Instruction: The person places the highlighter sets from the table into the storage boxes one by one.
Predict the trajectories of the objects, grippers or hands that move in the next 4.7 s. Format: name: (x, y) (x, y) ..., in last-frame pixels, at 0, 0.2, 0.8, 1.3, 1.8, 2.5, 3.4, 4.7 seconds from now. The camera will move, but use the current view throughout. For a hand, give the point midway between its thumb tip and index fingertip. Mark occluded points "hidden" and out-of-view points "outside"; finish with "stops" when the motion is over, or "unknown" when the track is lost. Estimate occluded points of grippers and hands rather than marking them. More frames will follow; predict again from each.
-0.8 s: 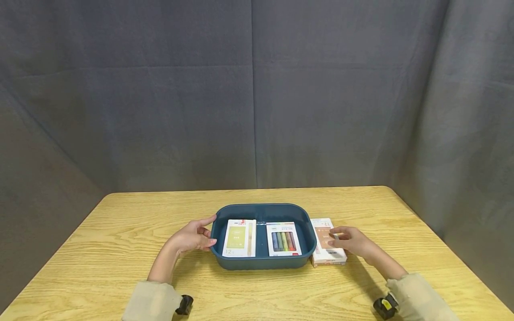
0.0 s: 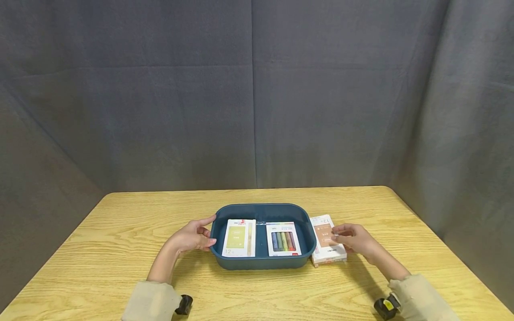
white and orange highlighter box: (327, 240) (327, 239) (327, 237) (326, 238) (330, 235) (334, 228) (333, 218) (305, 223)
right hand: (328, 231) (329, 229) (330, 227) (332, 228) (336, 223) (343, 216) (343, 209) (316, 212)

